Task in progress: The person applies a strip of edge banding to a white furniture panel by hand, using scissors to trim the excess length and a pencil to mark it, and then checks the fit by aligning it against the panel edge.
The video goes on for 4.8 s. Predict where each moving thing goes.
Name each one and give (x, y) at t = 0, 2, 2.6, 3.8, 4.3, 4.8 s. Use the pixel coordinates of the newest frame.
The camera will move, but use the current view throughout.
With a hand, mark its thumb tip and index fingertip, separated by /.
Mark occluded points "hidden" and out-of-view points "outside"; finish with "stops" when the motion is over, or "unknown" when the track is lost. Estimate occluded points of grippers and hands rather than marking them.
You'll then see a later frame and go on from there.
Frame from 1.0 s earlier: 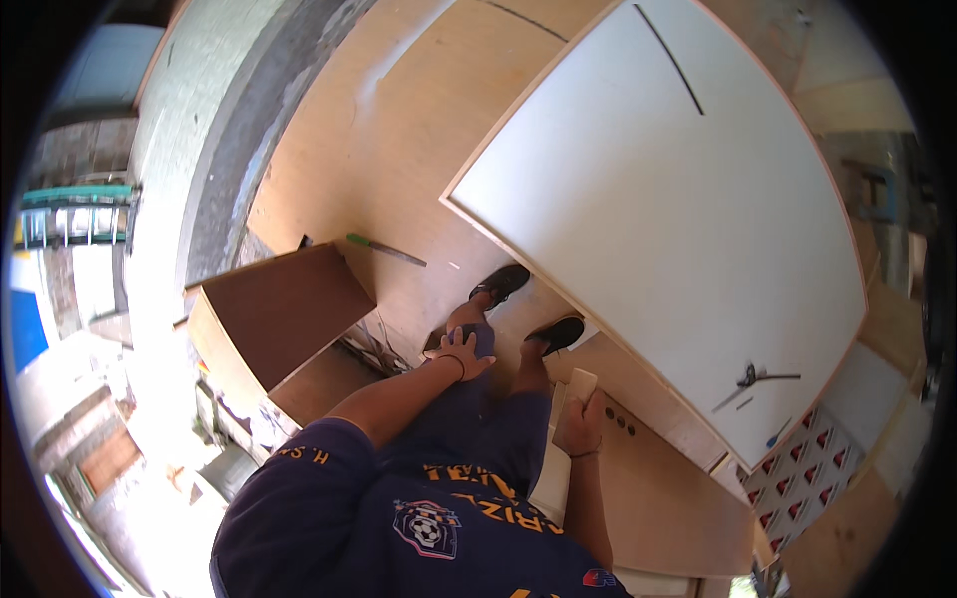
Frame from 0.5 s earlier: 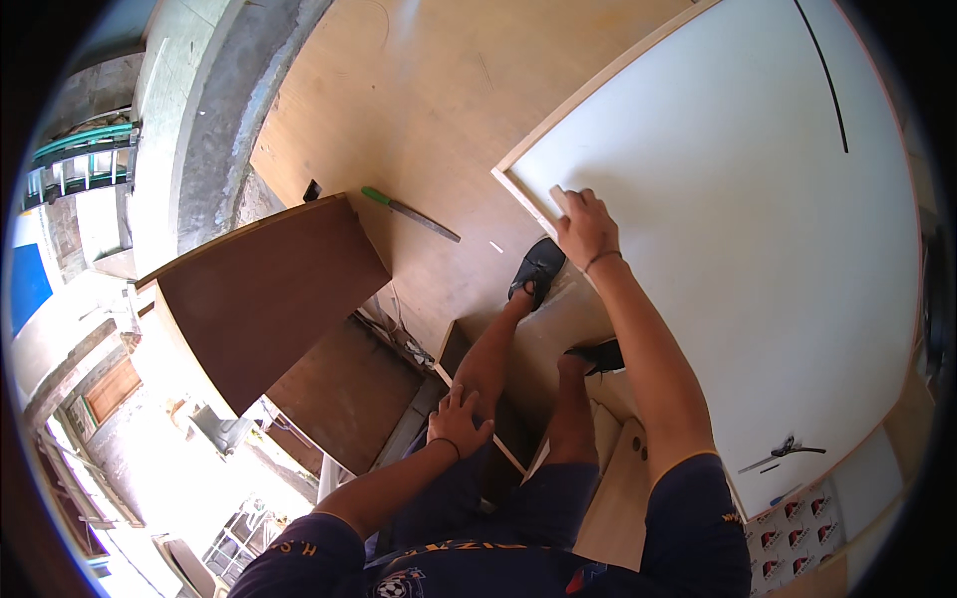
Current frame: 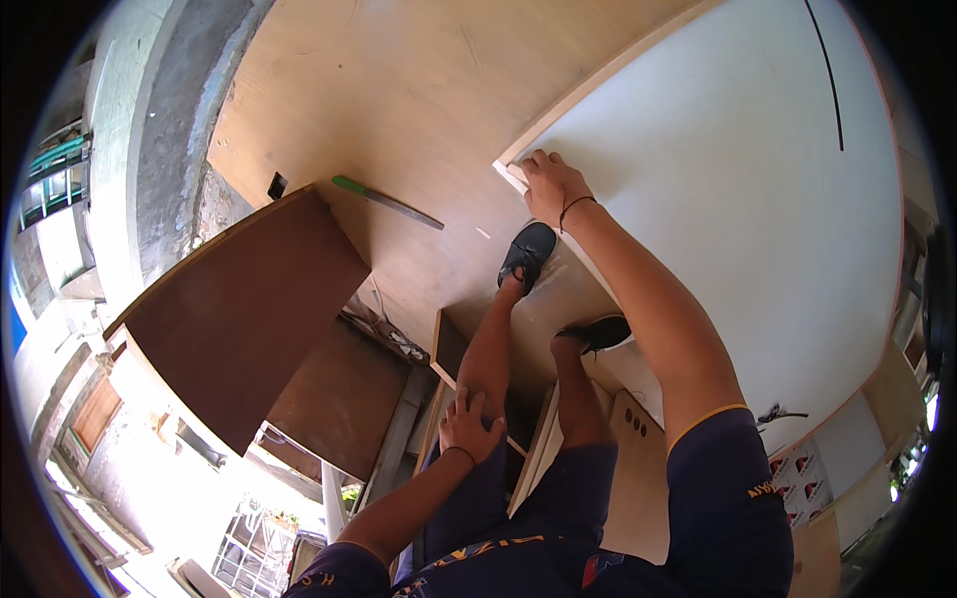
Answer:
small wooden block: (520, 173) (660, 376) (688, 434) (691, 419) (702, 450) (715, 471)
left hand: (498, 422)/(478, 395) (571, 421)/(557, 399) (753, 351)/(746, 306) (735, 348)/(746, 301) (795, 370)/(783, 350) (794, 369)/(782, 351)
right hand: (533, 193)/(530, 176) (642, 367)/(642, 356) (678, 424)/(680, 412) (682, 424)/(684, 415) (695, 451)/(699, 439) (707, 466)/(710, 458)

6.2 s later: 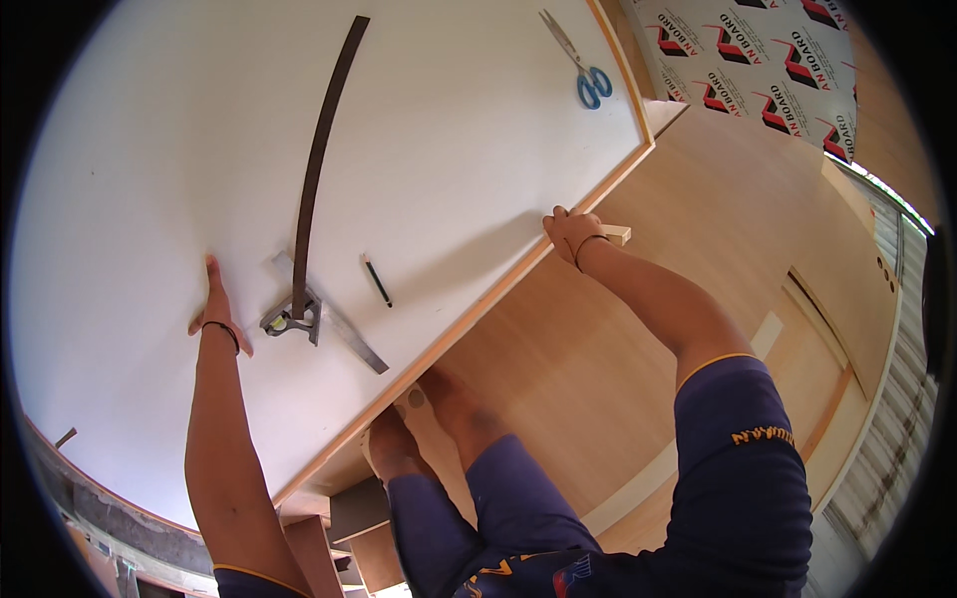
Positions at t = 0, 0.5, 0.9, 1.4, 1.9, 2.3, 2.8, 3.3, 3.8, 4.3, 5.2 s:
small wooden block: (610, 233) (622, 218) hidden hidden hidden hidden (499, 198) (488, 179) stops
left hand: (209, 251)/(195, 340) (201, 262)/(192, 347) (199, 263)/(190, 344) (202, 263)/(195, 335) (201, 264)/(195, 335) (201, 272)/(191, 347) (256, 287)/(202, 306) (401, 468)/(388, 465) (307, 481)/(286, 468) (400, 383)/(383, 361) (563, 223)/(545, 215)
right hand: (562, 237)/(558, 224) (576, 224)/(570, 211) (616, 174)/(616, 171) (636, 151)/(638, 148) (635, 145)/(642, 143) (633, 161)/(633, 156) (513, 205)/(510, 190) (454, 270)/(447, 241) (585, 417)/(586, 400) (579, 426)/(580, 420) (725, 298)/(718, 290)

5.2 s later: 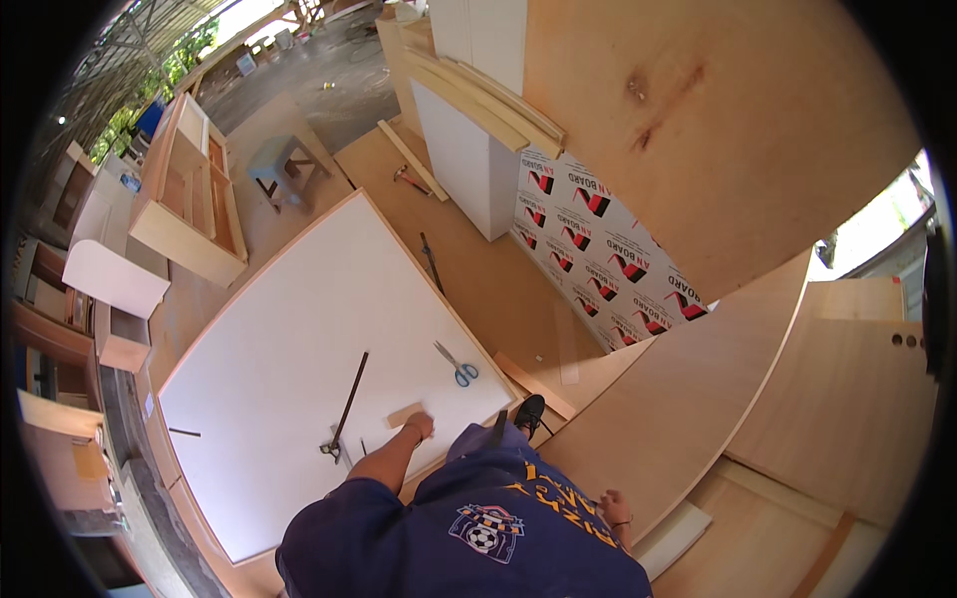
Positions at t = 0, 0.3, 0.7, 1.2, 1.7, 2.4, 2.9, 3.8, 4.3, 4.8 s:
left hand: (441, 434)/(436, 431) (506, 396)/(511, 396) (491, 386)/(487, 383) (497, 326)/(489, 329) (440, 281)/(436, 295) (336, 153)/(338, 159) (353, 220)/(351, 228) (266, 120)/(268, 123) (262, 149)/(265, 153) (223, 110)/(225, 112)
right hand: (608, 497)/(611, 493) (650, 448)/(649, 444) (651, 358)/(650, 353) (582, 225)/(578, 226) (472, 185)/(471, 192) (408, 108)/(410, 113) (360, 63)/(360, 67) (373, 105)/(378, 107) (259, 67)/(259, 70) (322, 89)/(324, 92)

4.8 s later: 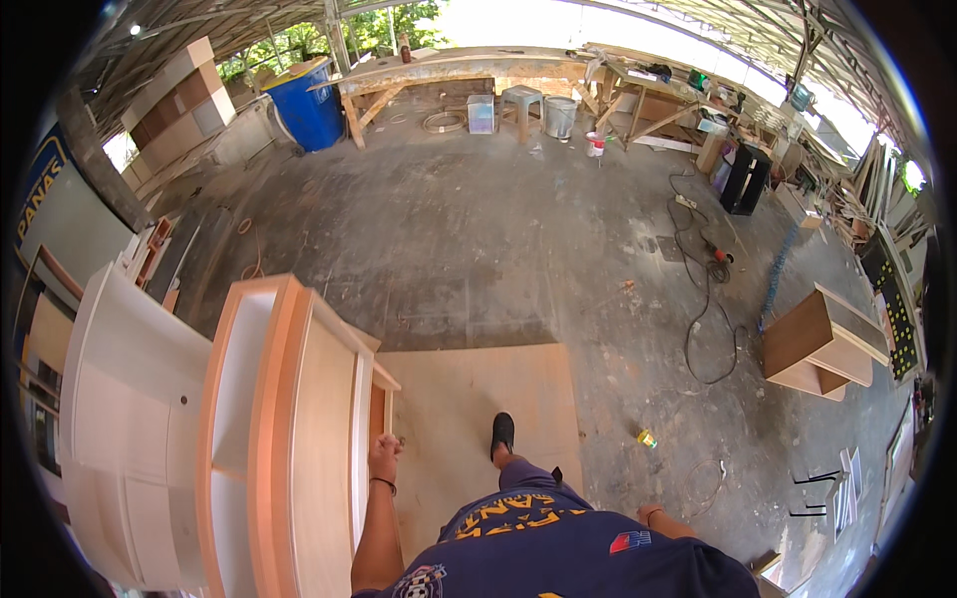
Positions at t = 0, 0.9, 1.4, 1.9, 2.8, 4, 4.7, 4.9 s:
long edge banding strip: hidden hidden hidden (470, 38) (470, 38) (501, 22) (450, 69) (465, 57)
left hand: (387, 436)/(393, 443) (400, 274)/(400, 281) (425, 232)/(424, 240) (455, 150)/(452, 156) (495, 78)/(492, 80) (513, 47)/(519, 55) (449, 2)/(450, 4) outside
right hand: (641, 525)/(638, 517) (562, 334)/(563, 334) (543, 231)/(550, 237) (546, 126)/(546, 130) (557, 63)/(558, 64) (570, 32)/(571, 33) (540, 58)/(539, 59) (532, 57)/(529, 59)

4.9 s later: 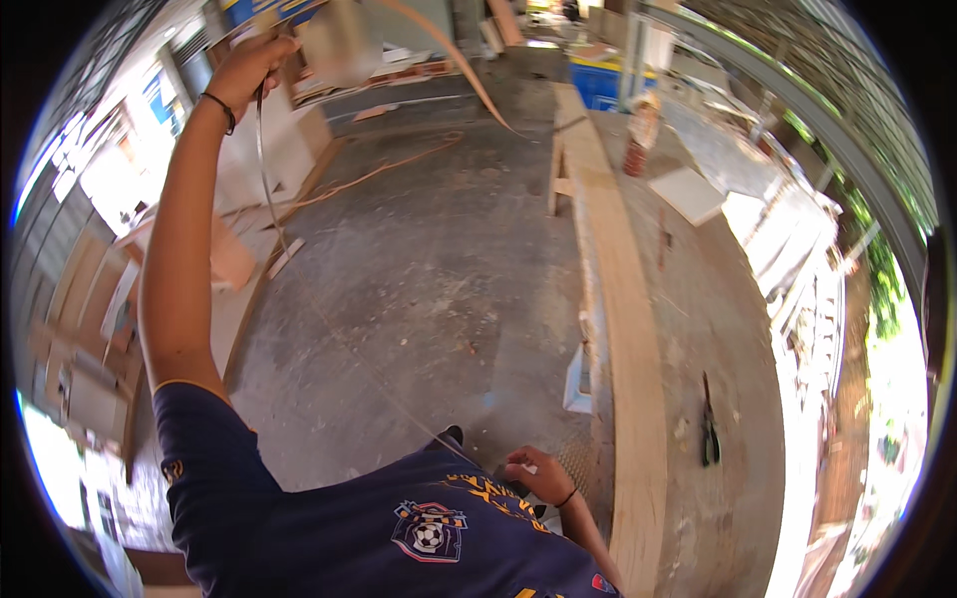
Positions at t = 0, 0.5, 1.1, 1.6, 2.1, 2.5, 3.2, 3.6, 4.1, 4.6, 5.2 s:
long edge banding strip: (280, 232) (347, 270) (271, 352) (253, 392) (205, 328) (159, 306) (131, 309) (121, 294) (122, 280) (114, 289) (112, 283)
left hand: (302, 41)/(291, 57) (183, 329)/(183, 304) (132, 442)/(128, 433) (138, 469)/(136, 466) (167, 466)/(169, 468) (141, 397)/(142, 400) (126, 373)/(128, 380) (116, 360)/(119, 365) (108, 348)/(110, 351) (103, 350)/(105, 354) (96, 336)/(98, 341)
right hand: (510, 465)/(513, 457) (367, 227)/(332, 230) (360, 183)/(350, 182) (314, 174)/(309, 174) (194, 190)/(192, 191) (157, 202)/(159, 201) (121, 216)/(123, 217) (105, 225)/(108, 219) (101, 236)/(104, 231) (89, 250)/(88, 246) (83, 254)/(83, 252)

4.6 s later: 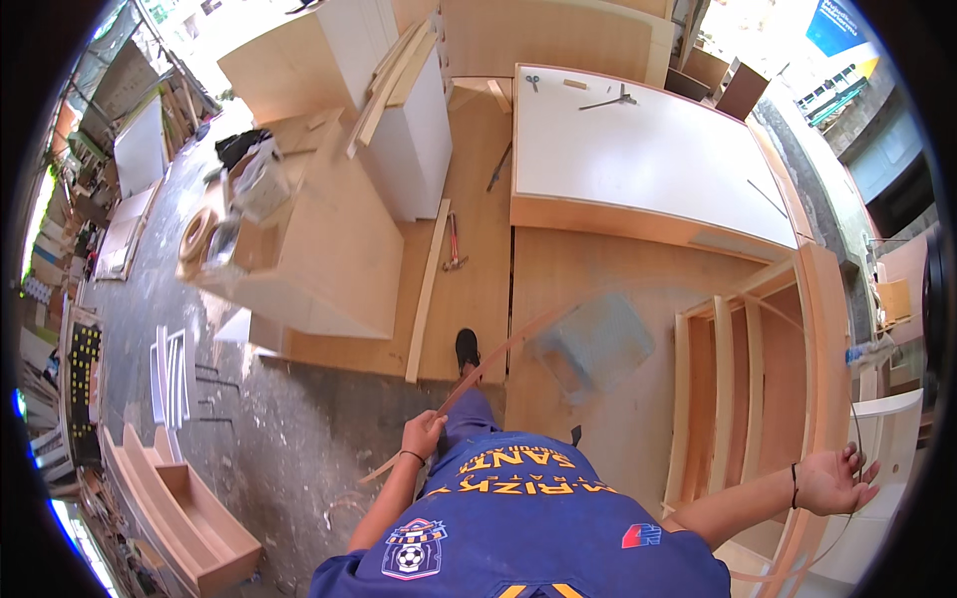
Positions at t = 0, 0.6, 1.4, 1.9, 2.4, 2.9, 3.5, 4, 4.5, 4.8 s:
long edge banding strip: (673, 292) (644, 120) (610, 57) (553, 77) (544, 179) (516, 107) (526, 56) (523, 53) stops
left hand: (446, 417)/(440, 416) (487, 236)/(473, 240) (516, 70)/(517, 69) (505, 43)/(513, 40) (481, 15)/(489, 16) (498, 17)/(505, 19) (518, 46)/(524, 47) (522, 46)/(524, 47) (521, 31)/(521, 27) (516, 30)/(516, 30)
right hand: (864, 484)/(877, 481) (880, 298)/(891, 307) (787, 162)/(783, 164) (690, 259)/(693, 263) (556, 283)/(548, 282) (547, 252)/(541, 253) (555, 85)/(564, 92) (527, 60)/(528, 65) (527, 68)/(528, 73) (521, 77)/(523, 83)

